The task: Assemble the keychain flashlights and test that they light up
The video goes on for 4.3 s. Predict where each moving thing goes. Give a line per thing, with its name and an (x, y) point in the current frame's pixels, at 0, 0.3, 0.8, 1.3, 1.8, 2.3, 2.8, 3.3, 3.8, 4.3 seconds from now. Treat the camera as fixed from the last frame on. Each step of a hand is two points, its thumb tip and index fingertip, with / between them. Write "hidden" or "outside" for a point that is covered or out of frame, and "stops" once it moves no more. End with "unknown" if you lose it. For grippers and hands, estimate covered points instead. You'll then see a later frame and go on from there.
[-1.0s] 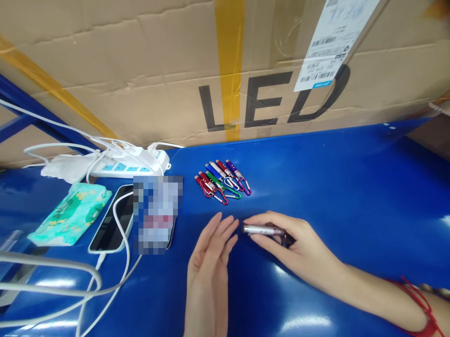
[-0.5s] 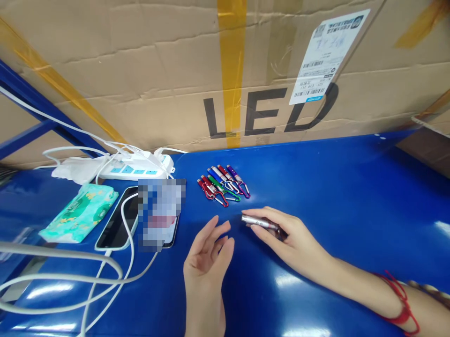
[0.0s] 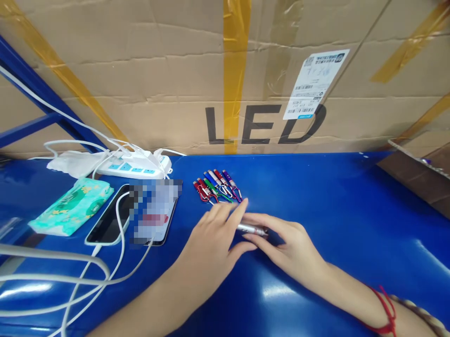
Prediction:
silver flashlight body: (246, 227) (235, 222) (230, 228) (228, 234) (229, 238) (233, 241) (248, 240) (239, 231) (239, 226) (230, 224)
silver carabiner: (261, 224) (259, 219) (254, 223) (249, 228) (249, 235) (257, 237) (258, 222) (255, 192) stops
silver flashlight end cap: (262, 231) (252, 217) (241, 219) hidden hidden hidden (258, 235) (251, 225) (257, 212) hidden
left hand: (254, 235)/(251, 200) (238, 225)/(243, 223) (241, 219)/(239, 239) (239, 222)/(235, 242) (239, 228)/(227, 245) (243, 230)/(234, 249) (253, 236)/(252, 256) (248, 231)/(253, 235) (245, 225)/(252, 232) (229, 225)/(243, 221)
right hand: (249, 233)/(238, 216) (254, 221)/(247, 210) (256, 228)/(244, 214) (252, 235)/(237, 211) (253, 233)/(243, 228) (255, 238)/(249, 232) (259, 225)/(254, 219) (253, 224)/(245, 221) (261, 211)/(256, 211) (261, 214)/(252, 210)

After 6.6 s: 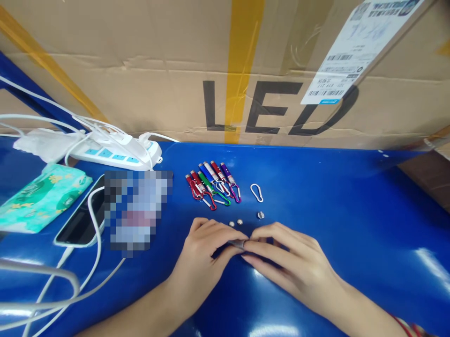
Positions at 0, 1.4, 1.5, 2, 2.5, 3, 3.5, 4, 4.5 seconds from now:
silver flashlight body: (236, 243) (238, 241) (239, 243) (236, 243) (221, 229) (241, 256) (238, 246) (237, 248) (239, 242)
silver button battery: (240, 222) (260, 229) (260, 242) hidden hidden hidden hidden hidden hidden
silver button battery: (232, 224) (232, 224) (232, 224) (232, 224) (238, 226) (244, 228) (252, 231) hidden hidden
left hand: (241, 242)/(248, 243) (242, 243)/(251, 241) (246, 245)/(253, 243) (243, 244)/(250, 241) (230, 229)/(237, 232) (252, 258)/(258, 271) (243, 247)/(251, 254) (244, 251)/(246, 269) (240, 242)/(248, 254)
right hand: (251, 256)/(244, 248) (261, 234)/(263, 232) (262, 244)/(264, 242) (257, 250)/(248, 244) (241, 247)/(231, 223) (247, 242)/(239, 239) (257, 236)/(251, 230) (259, 256)/(246, 247) (260, 225)/(255, 221)

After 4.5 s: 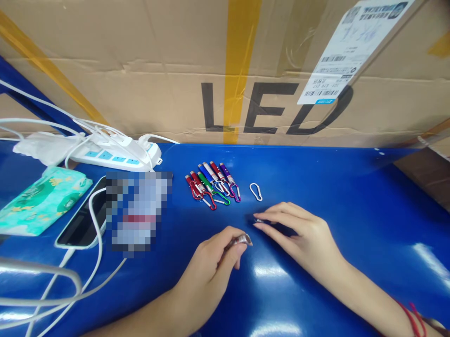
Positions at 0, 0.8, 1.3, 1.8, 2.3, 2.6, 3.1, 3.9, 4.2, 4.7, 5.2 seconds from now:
silver flashlight body: (239, 241) (242, 249) (245, 255) (241, 245) (231, 242) (227, 231) (219, 236) (226, 244) (228, 245) (240, 253) (235, 248)
silver carabiner: (256, 192) (256, 192) (256, 192) (256, 192) (256, 191) (256, 210) (246, 248) (250, 254) (254, 241) (259, 238) (254, 238)
silver flashlight end cap: (258, 220) (256, 248) (255, 253) (252, 243) (244, 234) (231, 226) (221, 226) (228, 234) (231, 236) (252, 249) (246, 244)
left hand: (240, 241)/(248, 252) (246, 248)/(255, 254) (247, 255)/(251, 264) (245, 247)/(252, 254) (241, 234)/(247, 249) (228, 228)/(232, 250) (239, 235)/(226, 243) (241, 240)/(231, 252) (243, 243)/(236, 252) (247, 254)/(251, 249) (243, 249)/(245, 247)
right hand: (260, 224)/(255, 220) (253, 247)/(260, 250) (247, 246)/(257, 252) (249, 241)/(253, 245) (259, 213)/(257, 197) (262, 214)/(263, 215) (248, 240)/(249, 249) (249, 257)/(244, 253) (257, 244)/(249, 239) (265, 242)/(258, 234) (261, 243)/(252, 237)

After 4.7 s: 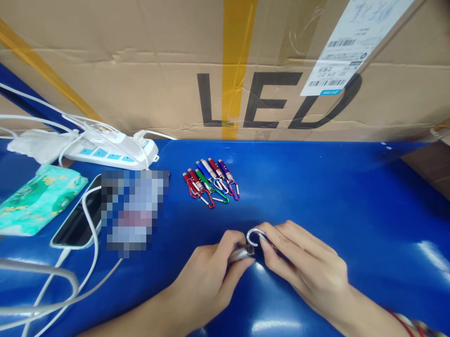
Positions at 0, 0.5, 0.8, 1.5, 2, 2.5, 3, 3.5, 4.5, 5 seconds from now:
silver flashlight body: (238, 254) (233, 249) (232, 242) (295, 175) (234, 233) (245, 252) (245, 242) (245, 242) (221, 230) (214, 231)
silver carabiner: (258, 239) (253, 238) (252, 236) (323, 188) (278, 252) (279, 264) (276, 260) (273, 257) (275, 219) (272, 216)
silver flashlight end cap: (250, 250) (244, 244) (245, 237) (251, 236) (256, 236) (266, 258) (266, 254) (265, 250) (261, 215) (259, 215)
left hand: (246, 255)/(250, 250) (241, 249)/(243, 248) (240, 243)/(243, 239) (239, 247)/(241, 227) (232, 231)/(235, 221) (242, 246)/(245, 257) (218, 221)/(226, 217) (242, 236)/(245, 232) (229, 211)/(233, 231) (237, 228)/(223, 238)
right hand: (264, 242)/(256, 235) (260, 244)/(250, 237) (252, 245)/(240, 231) (302, 177)/(291, 174) (266, 230)/(258, 239) (242, 262)/(220, 239) (250, 241)/(230, 237) (242, 256)/(226, 236) (262, 220)/(260, 213) (261, 218)/(260, 218)

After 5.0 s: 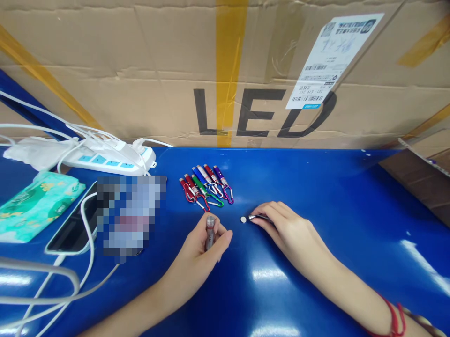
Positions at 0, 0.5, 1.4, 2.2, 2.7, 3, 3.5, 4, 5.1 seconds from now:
silver carabiner: (263, 218) (243, 241) (239, 248) (232, 257) (237, 235) (237, 234) (236, 233) (233, 241) (238, 233)
silver flashlight end cap: (252, 217) (231, 238) (230, 239) (230, 246) (232, 225) (229, 231) (243, 242) (241, 247) (232, 243)
left hand: (230, 229)/(217, 239) (230, 229)/(217, 239) (228, 230)/(225, 232) (226, 230)/(224, 229) (227, 233)/(226, 230) (226, 229)/(225, 228) (235, 236)/(220, 244) (244, 248)/(233, 244) (229, 230)/(215, 244)
right hand: (254, 220)/(253, 220) (247, 237)/(244, 223) (240, 256)/(236, 245) (234, 267)/(232, 243) (245, 239)/(238, 232) (247, 237)/(240, 236) (248, 238)/(234, 233) (249, 244)/(234, 239) (253, 233)/(236, 225)

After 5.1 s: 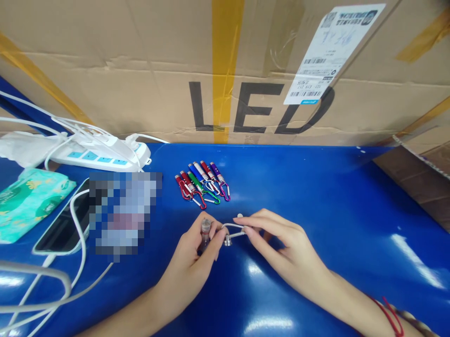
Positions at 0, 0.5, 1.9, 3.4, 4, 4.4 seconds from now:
silver flashlight body: (205, 235) (212, 237) (215, 241) (213, 242) (222, 248) (220, 239)
silver carabiner: (234, 230) (236, 241) (237, 241) (240, 216) stops
left hand: (225, 227)/(211, 241) (227, 232)/(219, 249) (227, 237)/(222, 255) (236, 247)/(229, 246) (231, 246)/(231, 247) (233, 246)/(225, 244)
right hand: (249, 230)/(233, 222) (238, 251)/(225, 228) (240, 248)/(230, 234) (247, 236)/(236, 226) (248, 220)/(244, 217) (251, 226)/(247, 221)

